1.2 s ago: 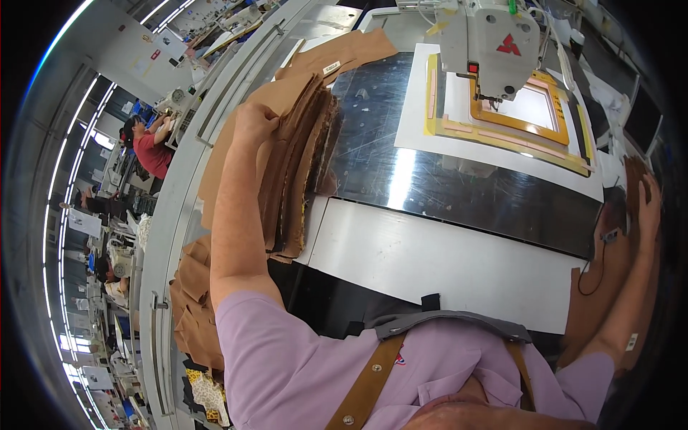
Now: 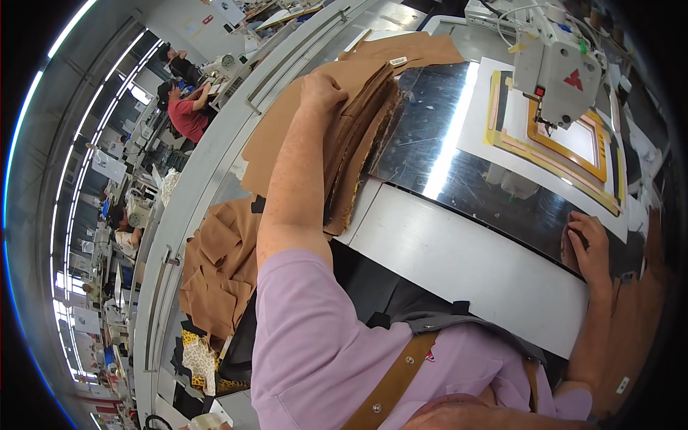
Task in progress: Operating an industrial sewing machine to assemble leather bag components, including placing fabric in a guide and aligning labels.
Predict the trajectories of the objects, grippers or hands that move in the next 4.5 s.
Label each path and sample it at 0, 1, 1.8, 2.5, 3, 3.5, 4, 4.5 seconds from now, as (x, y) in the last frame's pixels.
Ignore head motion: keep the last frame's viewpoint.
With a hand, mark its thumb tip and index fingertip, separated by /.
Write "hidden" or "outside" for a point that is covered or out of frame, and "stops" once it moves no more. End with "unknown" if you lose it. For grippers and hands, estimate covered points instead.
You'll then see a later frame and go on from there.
brown leather panel: (282, 134) (358, 106) (517, 252) (527, 254) (531, 250) (548, 198) (559, 150) (570, 139)
left hand: (343, 94)/(337, 91) (350, 56)/(352, 58) (517, 234)/(527, 197) (531, 192)/(535, 149) (505, 149)/(500, 149) (505, 104)/(497, 100) (494, 97)/(491, 88) (507, 162)/(502, 126)
right hand: (575, 234)/(575, 227) (573, 234)/(574, 223) (614, 202)/(604, 193) (588, 227)/(591, 226) (596, 210)/(597, 213) (599, 151)/(601, 154) (599, 102)/(602, 100) (605, 204)/(617, 185)

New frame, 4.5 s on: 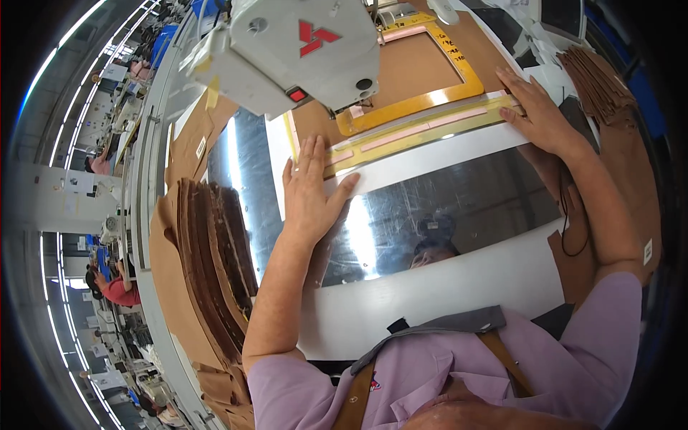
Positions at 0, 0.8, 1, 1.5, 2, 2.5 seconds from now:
left hand: (349, 176)/(318, 141) (349, 171)/(322, 143) (343, 170)/(319, 147) (335, 167)/(321, 156) (331, 160)/(316, 138) (336, 158)/(318, 140)
right hand: (501, 109)/(500, 72) (507, 119)/(503, 86) (505, 119)/(502, 85) (503, 118)/(500, 90) stops

